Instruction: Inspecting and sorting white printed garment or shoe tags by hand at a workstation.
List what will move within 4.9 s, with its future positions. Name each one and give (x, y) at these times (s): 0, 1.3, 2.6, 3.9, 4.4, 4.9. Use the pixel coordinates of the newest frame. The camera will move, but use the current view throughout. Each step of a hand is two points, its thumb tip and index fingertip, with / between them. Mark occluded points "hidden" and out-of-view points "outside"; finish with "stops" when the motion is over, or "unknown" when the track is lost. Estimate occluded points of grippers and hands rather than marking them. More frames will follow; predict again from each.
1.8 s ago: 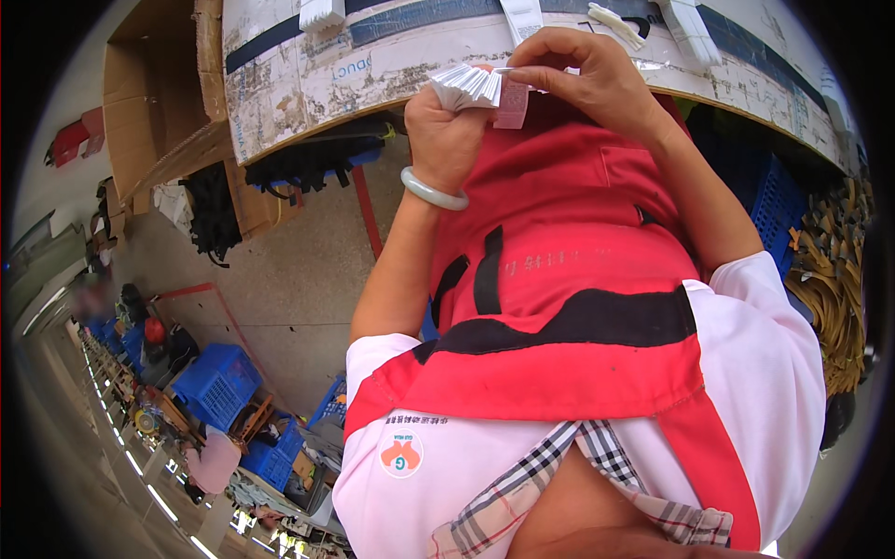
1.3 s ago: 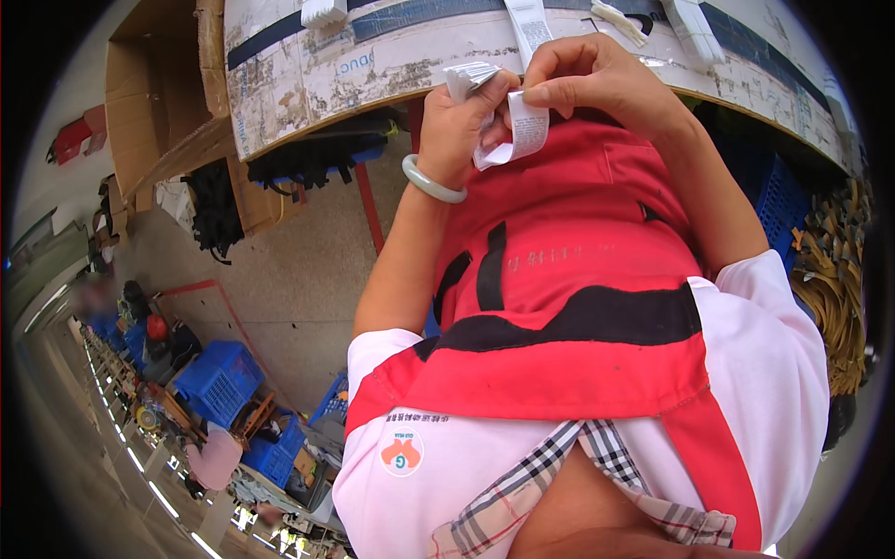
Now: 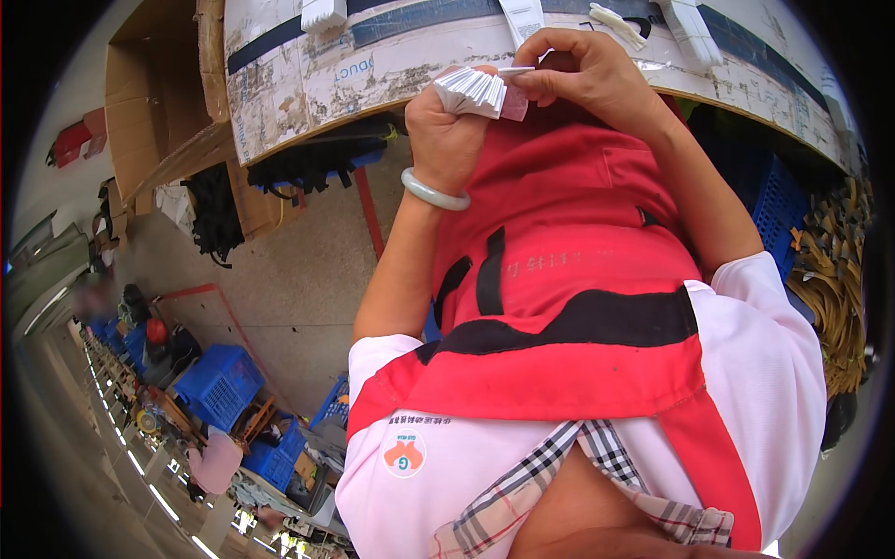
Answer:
fanned bundle of folded white tags: (471, 92) (467, 80) (469, 85) (486, 104) (488, 106) (504, 122)
white printed tag: hidden (507, 68) (511, 102) (501, 163) (506, 162) hidden
left hand: (486, 93)/(492, 71) (484, 75)/(482, 59) (492, 95)/(498, 73) (528, 118)/(528, 117) (524, 115)/(525, 120) (538, 134)/(549, 136)
right hand: (522, 76)/(517, 73) (526, 59)/(515, 46) (529, 78)/(521, 70) (520, 98)/(518, 94) (521, 99)/(527, 92) (524, 121)/(518, 112)

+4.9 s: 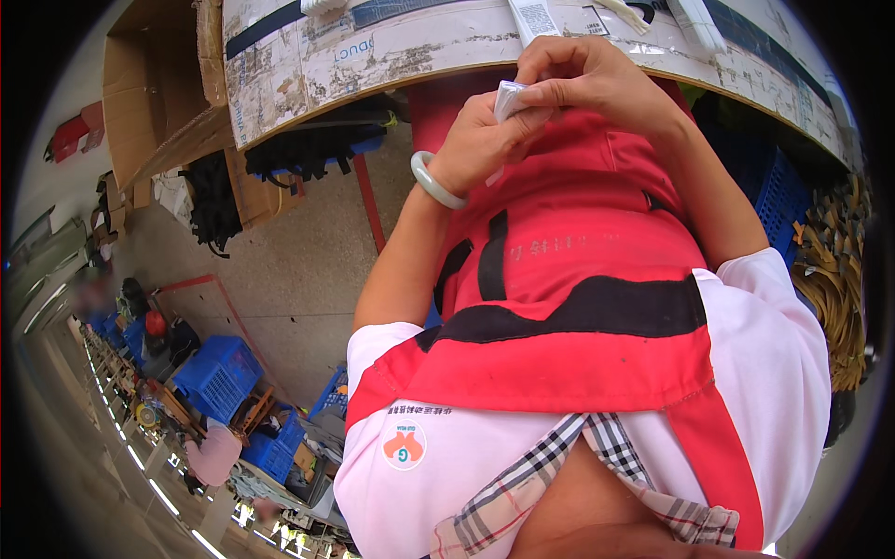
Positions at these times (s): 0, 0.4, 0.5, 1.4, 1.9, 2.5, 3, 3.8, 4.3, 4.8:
fanned bundle of folded white tags: (508, 101) (507, 103) (511, 110) outside (492, 21) (497, 51) (488, 54) (483, 52) (483, 52) (497, 57)
flat stack of long white tags: (533, 18) (533, 18) (533, 18) outside (540, 2) stops
white and black thread snips: (622, 14) (622, 14) (622, 14) (622, 14) (622, 14) (624, 5) outside stops
white printed tag: hidden hidden hidden hidden hidden hidden (544, 27) (531, 51) (546, 105) hidden
left hand: (542, 112)/(553, 115) (537, 106)/(543, 112) (542, 110)/(547, 116) outside (492, 28)/(495, 29) (510, 64)/(527, 55) (512, 65)/(524, 53) (517, 56)/(517, 38) (514, 42)/(533, 57) (530, 54)/(544, 61)
right hand: (528, 100)/(522, 91) (528, 116)/(510, 70) (529, 138)/(510, 78) outside (586, 16)/(575, 6) (607, 3)/outside (545, 3)/outside (548, 42)/(545, 35) (555, 75)/(556, 77) outside

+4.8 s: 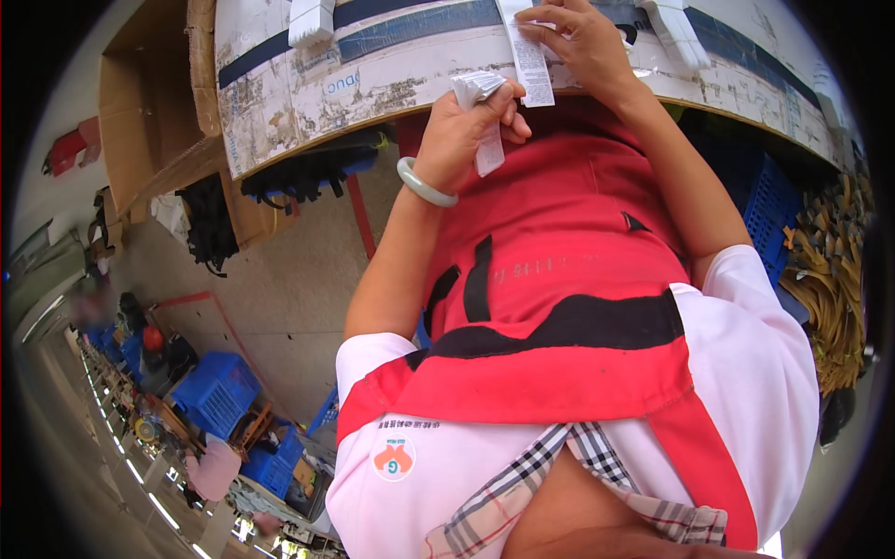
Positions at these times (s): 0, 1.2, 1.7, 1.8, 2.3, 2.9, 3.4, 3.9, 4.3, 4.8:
fanned bundle of folded white tags: (477, 91) (461, 91) (458, 90) (462, 91) (477, 98) (463, 90) (461, 93) (477, 104) (464, 94) (462, 95)
white printed tag: (529, 59) (503, 103) (521, 135) (517, 158) (496, 156) hidden hidden hidden hidden hidden
white printed tag: hidden hidden hidden hidden (526, 64) (503, 99) (516, 130) (495, 161) hidden hidden
white printed tag: hidden hidden hidden hidden hidden hidden hidden hidden (529, 61) (505, 109)
left hand: (509, 87)/(523, 92) (492, 92)/(491, 74) (497, 92)/(499, 87) (487, 85)/(509, 100) (507, 100)/(521, 104) (485, 94)/(489, 78) (499, 97)/(503, 96) (513, 110)/(523, 114) (503, 98)/(509, 92) (483, 105)/(488, 85)
right hand: (528, 27)/(530, 19) (521, 80)/(513, 71) (530, 99)/(528, 100) (523, 118)/(525, 124) (522, 44)/(514, 37) (520, 80)/(509, 65) (523, 95)/(523, 94) (514, 95)/(508, 87) (526, 33)/(525, 25) (522, 85)/(515, 70)

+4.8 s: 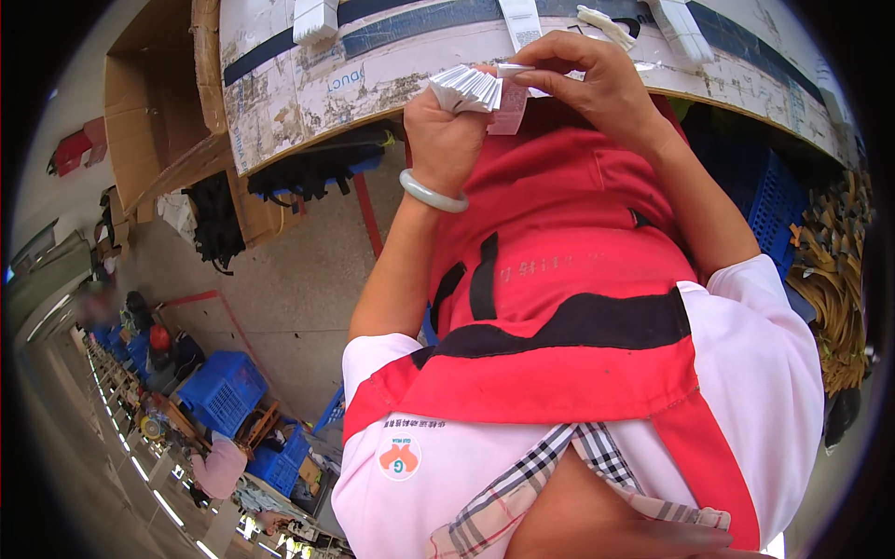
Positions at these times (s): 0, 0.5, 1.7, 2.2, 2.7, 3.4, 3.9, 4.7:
white printed tag: hidden hidden (504, 89) (510, 107) (507, 136) hidden hidden hidden
white printed tag: hidden hidden hidden hidden hidden (528, 54) (513, 94) (513, 103)
left hand: (488, 99)/(493, 79) (496, 94)/(500, 81) (485, 81)/(485, 65) (497, 89)/(496, 75) (492, 84)/(528, 101) (504, 84)/(504, 77) (490, 89)/(494, 69) (492, 104)/(496, 84)
right hand: (526, 78)/(519, 63) (531, 84)/(524, 80) (525, 62)/(519, 53) (527, 80)/(518, 72) (517, 87)/(516, 89) (524, 27)/(522, 16) (521, 70)/(507, 60) (526, 85)/(516, 80)

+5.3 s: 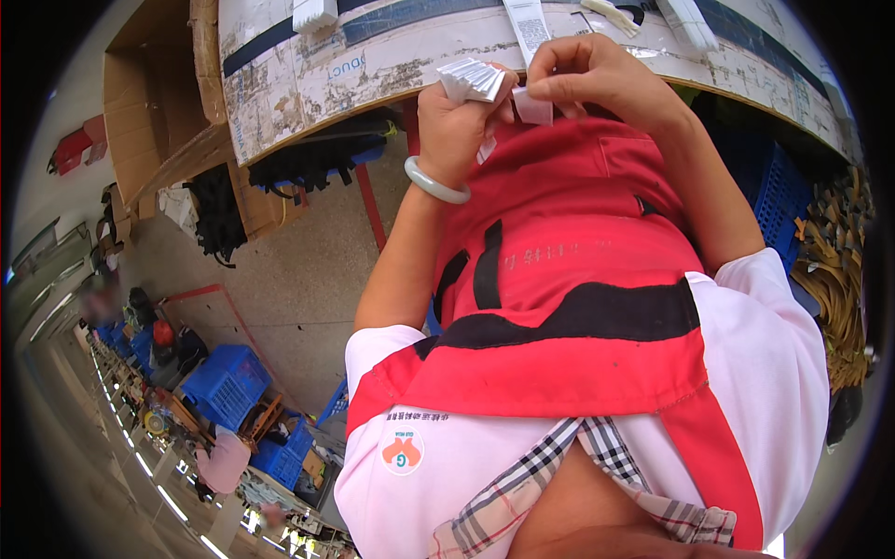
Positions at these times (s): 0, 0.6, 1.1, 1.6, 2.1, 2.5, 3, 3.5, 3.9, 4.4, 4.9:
fanned bundle of folded white tags: (470, 81) (480, 83) (463, 65) (464, 73) (464, 74) (463, 72) (481, 78) (470, 58) (500, 79) (503, 94) (461, 79)
white printed tag: (533, 106) (509, 138) hidden hidden hidden hidden hidden hidden hidden hidden hidden
white printed tag: hidden (532, 43) (497, 72) (511, 86) (512, 88) (522, 134) (494, 135) hidden hidden hidden hidden
white printed tag: hidden hidden hidden hidden hidden hidden (529, 38) (514, 65) (539, 23) (528, 21) (503, 97)
left hand: (499, 83)/(508, 75) (511, 82)/(527, 85) (487, 57)/(483, 46) (493, 76)/(494, 57) (495, 72)/(491, 57) (499, 66)/(509, 73) (512, 75)/(526, 76) (499, 56)/(484, 28) (514, 90)/(525, 71) (530, 106)/(536, 93) (486, 83)/(489, 58)
right hand: (538, 92)/(537, 96) (532, 17)/(530, 11) (516, 42)/(509, 32) (525, 62)/(514, 48) (525, 61)/(513, 54) (527, 95)/(522, 98) (526, 4)/outside (522, 33)/(520, 23) outside (540, 1)/outside (520, 60)/(512, 51)

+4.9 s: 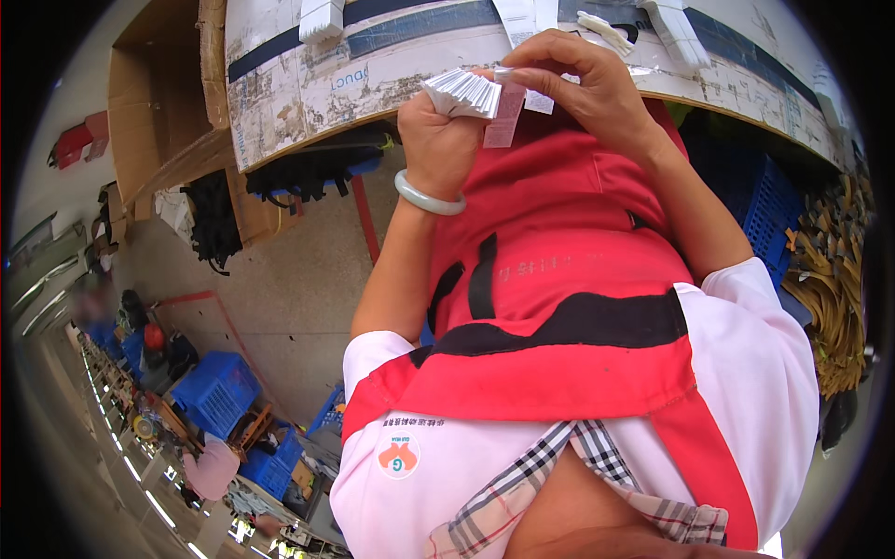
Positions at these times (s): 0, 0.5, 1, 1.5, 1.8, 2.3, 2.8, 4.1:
fanned bundle of folded white tags: (463, 94) (467, 98) (466, 101) (469, 102) (477, 107) (489, 114) (511, 134) (464, 99)
white printed tag: (503, 113) (511, 113) (508, 115) (506, 158) (500, 163) hidden hidden hidden
white printed tag: (545, 17) (545, 17) (545, 17) (545, 17) (545, 17) (545, 17) (545, 17) (516, 118)
left hand: (487, 98)/(491, 74) (489, 104)/(494, 85) (487, 107)/(491, 84) (481, 89)/(515, 104) (509, 107)/(515, 111) (515, 124)/(523, 125) (543, 146)/(546, 154) (493, 107)/(491, 83)
right hand: (521, 78)/(513, 68) (524, 88)/(517, 74) (527, 90)/(521, 79) (510, 108)/(509, 110) (518, 96)/(507, 84) (515, 140)/(492, 72) (579, 49)/(575, 33) (542, 76)/(525, 56)

